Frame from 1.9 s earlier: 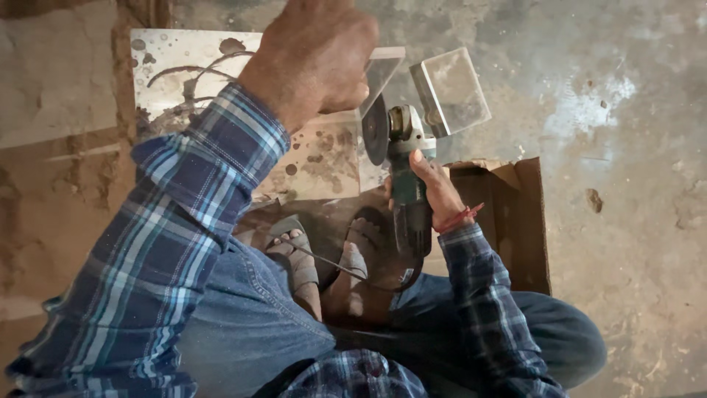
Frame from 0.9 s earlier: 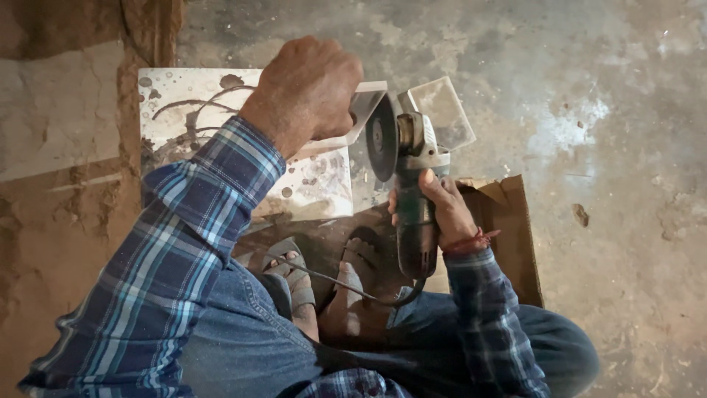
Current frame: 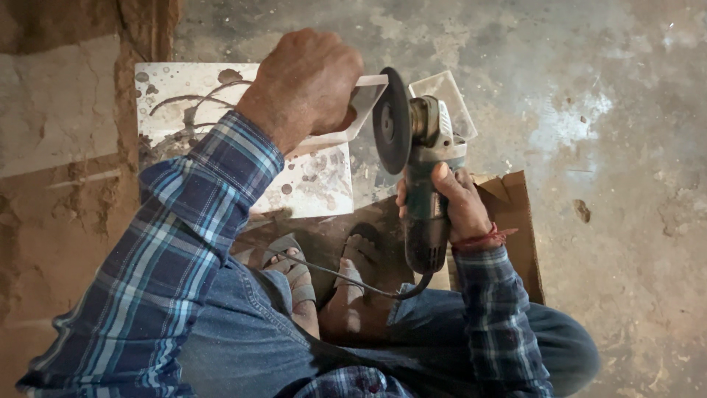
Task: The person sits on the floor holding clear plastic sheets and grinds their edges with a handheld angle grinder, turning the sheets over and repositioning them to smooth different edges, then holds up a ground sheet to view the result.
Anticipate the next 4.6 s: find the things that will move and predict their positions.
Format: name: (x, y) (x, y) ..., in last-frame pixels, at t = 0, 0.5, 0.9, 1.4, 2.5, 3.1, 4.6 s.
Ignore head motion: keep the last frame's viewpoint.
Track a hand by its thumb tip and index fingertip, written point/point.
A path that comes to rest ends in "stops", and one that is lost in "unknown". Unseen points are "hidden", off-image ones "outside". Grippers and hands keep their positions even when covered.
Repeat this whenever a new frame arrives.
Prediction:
angle grinder: (425, 182) (409, 192) (402, 192) (399, 195) (402, 191) (420, 189) (401, 195)
left hand: (341, 98)/(330, 86) (329, 100)/(323, 94) (338, 101)/(327, 89) (345, 108)/(331, 91) (339, 101)/(323, 87) (330, 102)/(321, 93) (339, 109)/(321, 98)
right hand: (443, 165)/(410, 168) (421, 169)/(398, 175) (409, 172)/(391, 182) (404, 174)/(387, 186) (406, 170)/(389, 185) (430, 169)/(402, 176) (404, 178)/(388, 187)

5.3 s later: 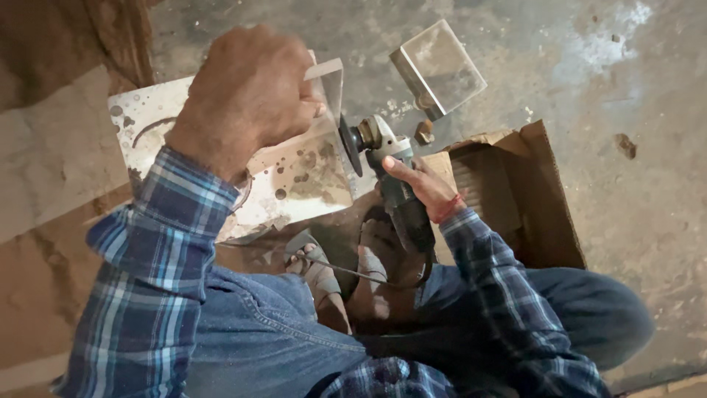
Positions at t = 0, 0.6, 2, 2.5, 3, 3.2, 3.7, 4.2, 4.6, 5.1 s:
angle grinder: (395, 179) (400, 169) (381, 177) (377, 171) (428, 156) (426, 170) (413, 163) (418, 158) (401, 166) (382, 171)
clear plastic sheets: (313, 99) (311, 143) (326, 165) (326, 158) (319, 141) (323, 138) (327, 145) (328, 143) (327, 158) (340, 159)
left hand: (295, 97)/(293, 85) (321, 142)/(293, 138) (309, 184)/(313, 175) (317, 172)/(314, 174) (321, 136)/(296, 138) (335, 134)/(307, 123) (334, 143)/(307, 132) (334, 136)/(305, 132) (325, 150)/(303, 148) (326, 161)/(323, 164)
right hand: (388, 160)/(383, 163) (375, 180)/(370, 185) (379, 178)/(358, 186) (371, 178)/(359, 193) (396, 174)/(391, 177) (387, 188)/(386, 182) (384, 186)/(384, 182) (386, 184)/(386, 181) (381, 173)/(375, 178) (383, 165)/(367, 179)

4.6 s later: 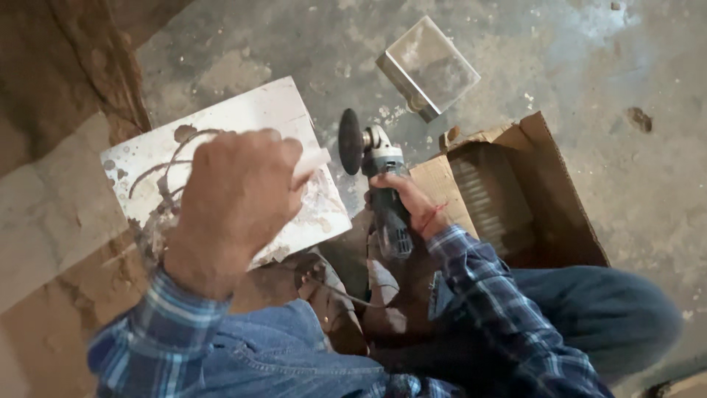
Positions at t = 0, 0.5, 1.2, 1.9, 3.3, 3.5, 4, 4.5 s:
clear plastic sheets: (304, 182) (315, 186) (292, 145) (317, 124) (324, 111) (315, 121) (308, 124) (338, 121)
left hand: (300, 175)/(275, 175) (300, 189)/(297, 193) (279, 145)/(271, 131) (245, 67)/(264, 59) (251, 93)/(238, 98) (254, 106)/(241, 105) (241, 104)/(231, 110) (259, 68)/(272, 72)
right hand: (376, 180)/(371, 185) (380, 166)/(365, 183) (352, 179)/(366, 149) (370, 205)/(386, 178) (581, 92)/(588, 27) (644, 60)/(574, 76) (681, 51)/(591, 53) (430, 180)/(431, 138)

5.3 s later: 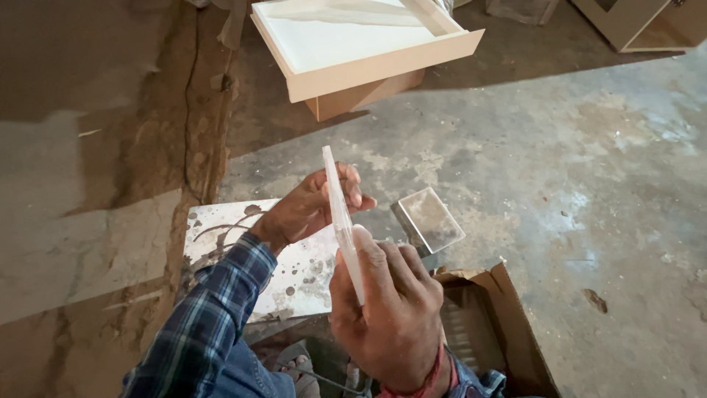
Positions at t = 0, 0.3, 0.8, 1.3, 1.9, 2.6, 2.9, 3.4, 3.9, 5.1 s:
clear plastic sheets: (344, 224) (339, 224) (361, 218) (430, 209) (447, 220) (443, 227) (443, 228) (438, 224) stops
left hand: (338, 189)/(354, 188) (336, 193)/(356, 184) (339, 189)/(347, 194) (359, 208)/(331, 179) (323, 298)/(311, 253) (326, 301)/(312, 257) (326, 305)/(312, 259) (300, 210)/(273, 174) (371, 150)/(325, 108) (395, 195)/(368, 146)
right hand: (342, 256)/(358, 227) (336, 262)/(352, 227) (373, 248)/(380, 237) (464, 231)/(455, 225) (474, 232)/(472, 230) (470, 238)/(468, 237) (473, 235)/(468, 241) (566, 185)/(578, 190) (260, 228)/(274, 187) (274, 191)/(314, 130)

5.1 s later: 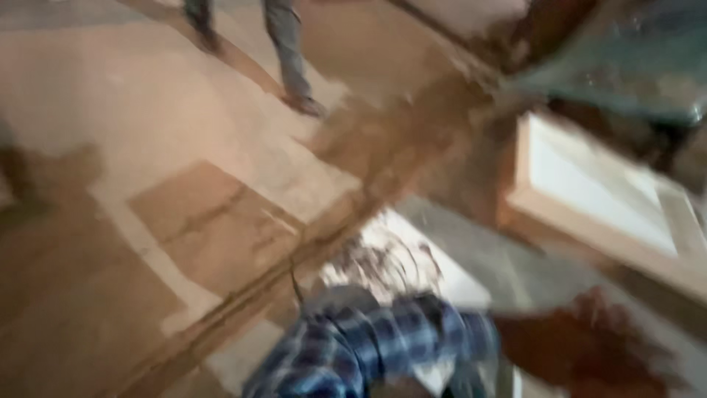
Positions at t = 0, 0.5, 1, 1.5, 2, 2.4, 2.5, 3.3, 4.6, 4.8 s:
left hand: (594, 362)/(597, 298) (658, 356)/(653, 335) (547, 379)/(563, 346) (454, 359)/(467, 348) (428, 344)/(446, 330) (428, 349)/(445, 332) (429, 352)/(444, 331) (427, 349)/(444, 331) (472, 361)/(459, 351) outside/(533, 374)
right hand: (567, 278)/(651, 269) (529, 373)/(594, 386) outside outside outside outside outside outside outside outside

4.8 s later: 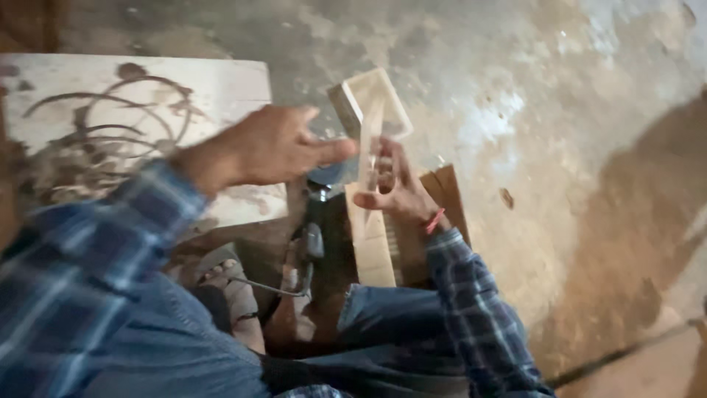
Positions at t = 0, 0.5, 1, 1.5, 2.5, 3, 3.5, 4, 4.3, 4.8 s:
clear plastic sheets: (370, 166) (262, 95) (241, 107) (252, 116) (230, 115) (231, 106) (234, 105) (229, 106) (238, 109) (234, 98)
left hand: (351, 153)/(327, 120) (240, 100)/(241, 76) (224, 118)/(201, 82) (205, 127)/(176, 130) (174, 117)/(181, 95) (193, 98)/(233, 58) (214, 93)/(235, 51) (211, 100)/(229, 61) (211, 103)/(225, 63) (200, 123)/(169, 100)
right hand: (360, 201)/(374, 140) (276, 113)/(290, 70) (265, 129)/(274, 97) (261, 135)/(274, 108) (270, 136)/(273, 105) (271, 130)/(270, 108) (257, 134)/(284, 88) (255, 127)/(258, 110) (259, 130)/(258, 117) (265, 127)/(261, 117)

